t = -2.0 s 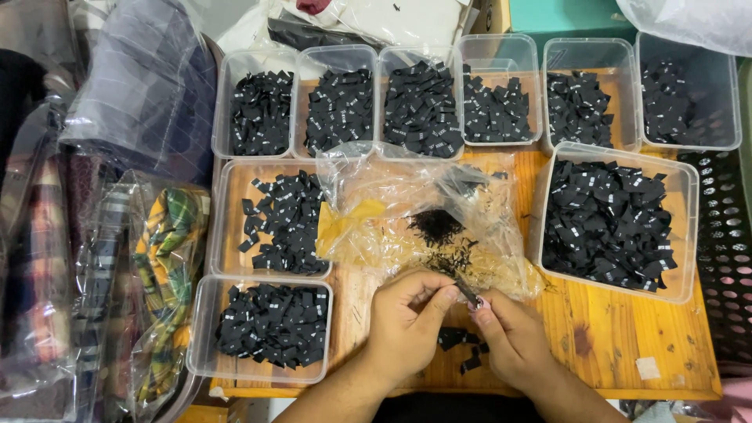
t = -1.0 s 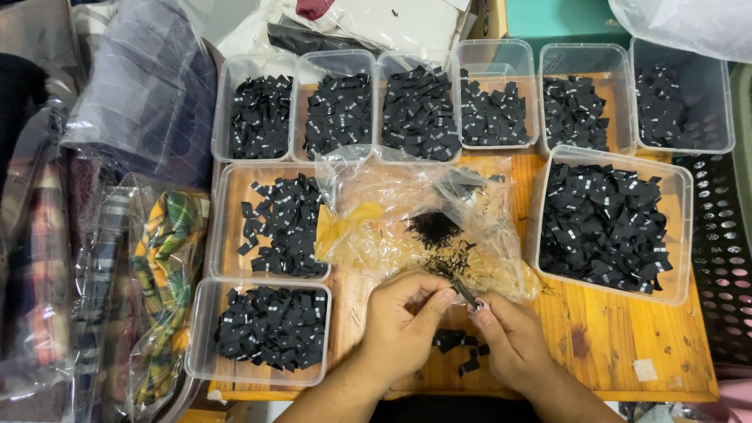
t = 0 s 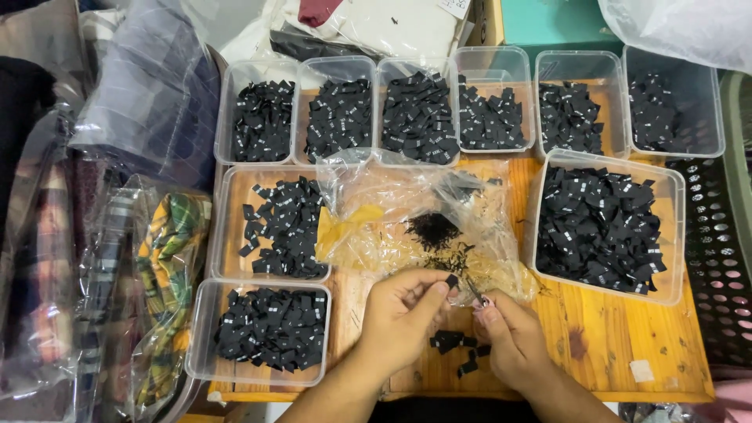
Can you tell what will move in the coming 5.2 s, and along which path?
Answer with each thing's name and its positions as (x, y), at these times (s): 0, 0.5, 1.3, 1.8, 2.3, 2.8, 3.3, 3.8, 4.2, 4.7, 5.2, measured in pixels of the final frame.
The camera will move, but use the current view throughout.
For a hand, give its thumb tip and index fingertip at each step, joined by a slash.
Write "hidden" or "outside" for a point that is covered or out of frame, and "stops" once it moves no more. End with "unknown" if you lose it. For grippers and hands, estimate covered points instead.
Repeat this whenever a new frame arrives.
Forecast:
small thread snips: (479, 296) (480, 294) (479, 301) (478, 301) (477, 301) (477, 302) (477, 303) (477, 299) (475, 300) (470, 301) (464, 303)
small black fabric label: (451, 281) (455, 283) (313, 332) hidden hidden hidden hidden hidden hidden hidden hidden
small black fabric label: hidden hidden hidden hidden (454, 350) (452, 331) (452, 332) (460, 290) (457, 295) (453, 292) (453, 298)
left hand: (445, 288)/(452, 277) (435, 287)/(454, 276) (342, 304)/(354, 298) (297, 288)/(291, 256) (460, 361)/(456, 340) (442, 340)/(452, 322) (449, 339)/(449, 337) (456, 300)/(463, 291) (448, 299)/(458, 296) (449, 298)/(452, 293) (449, 303)/(453, 304)
right hand: (486, 308)/(480, 330) (488, 308)/(479, 330) (487, 314)/(479, 333) (486, 312)/(475, 328) (485, 316)/(478, 330) (485, 318)/(480, 332) (485, 318)/(478, 334) (486, 316)/(477, 328) (484, 316)/(477, 330) (478, 318)/(473, 331) (474, 319)/(474, 332)

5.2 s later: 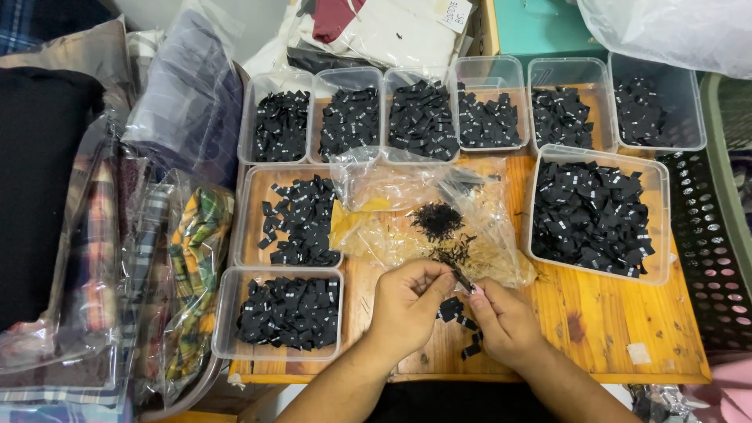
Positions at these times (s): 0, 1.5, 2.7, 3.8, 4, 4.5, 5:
left hand: (452, 278)/(456, 278) (451, 275)/(455, 269) (447, 272)/(453, 252) (450, 276)/(445, 253) (452, 280)/(449, 254) stops

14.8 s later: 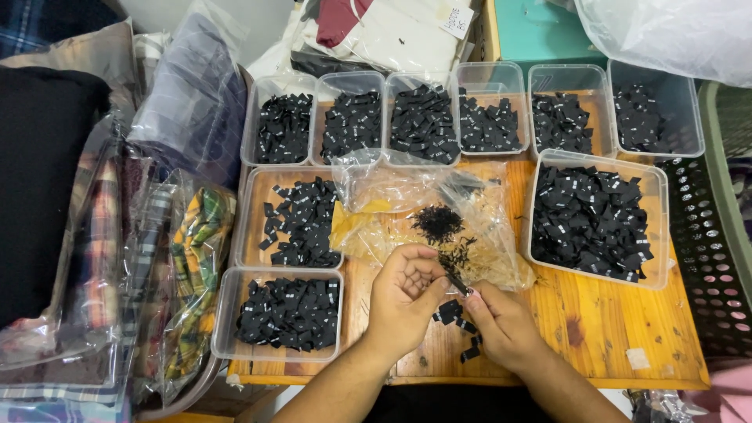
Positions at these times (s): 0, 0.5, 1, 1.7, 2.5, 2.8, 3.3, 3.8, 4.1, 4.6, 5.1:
small black fabric label: (444, 264) (445, 266) (444, 264) (444, 262) (442, 261) (443, 261) (444, 262) (442, 266) (436, 266) (440, 275) (297, 266)
left hand: (448, 281)/(438, 256) (448, 284)/(439, 258) (448, 282)/(438, 257) (448, 280)/(438, 257) (445, 278)/(436, 254) (447, 279)/(436, 255) (447, 278)/(435, 255) (437, 271)/(440, 256) (424, 282)/(437, 250) (445, 284)/(448, 265) (313, 261)/(318, 251)

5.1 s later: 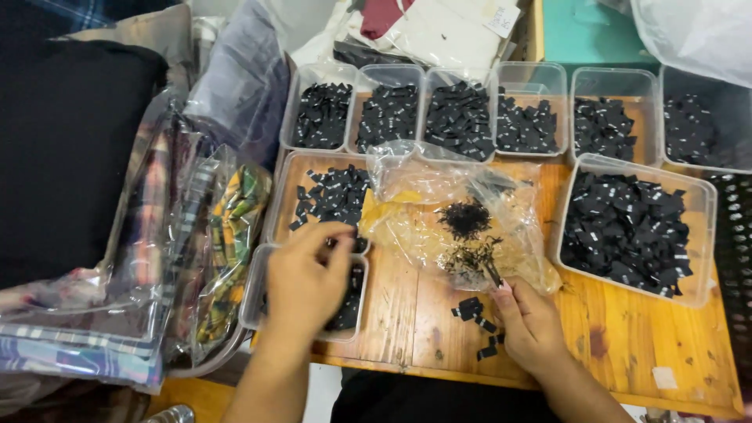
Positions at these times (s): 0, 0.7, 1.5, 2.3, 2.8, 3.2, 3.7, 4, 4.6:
loose black fabric trimmings: (472, 256) (472, 256) (481, 255) (485, 251) (485, 247) (484, 245) (482, 237) (483, 231) (483, 229)
left hand: (346, 240)/(352, 231) (455, 324)/(465, 289) (461, 296)/(463, 262) (469, 288)/(471, 258) (473, 282)/(473, 251) (482, 289)/(487, 263) (473, 280)/(470, 265) (476, 276)/(468, 227) (494, 270)/(491, 235)
right hand: (502, 291)/(494, 304) (507, 288)/(499, 306) (510, 292)/(499, 304) (509, 292)/(500, 304) (511, 291)/(501, 303) (512, 292)/(501, 305) (512, 292)/(502, 306) (512, 292)/(503, 304) (516, 292)/(509, 308)

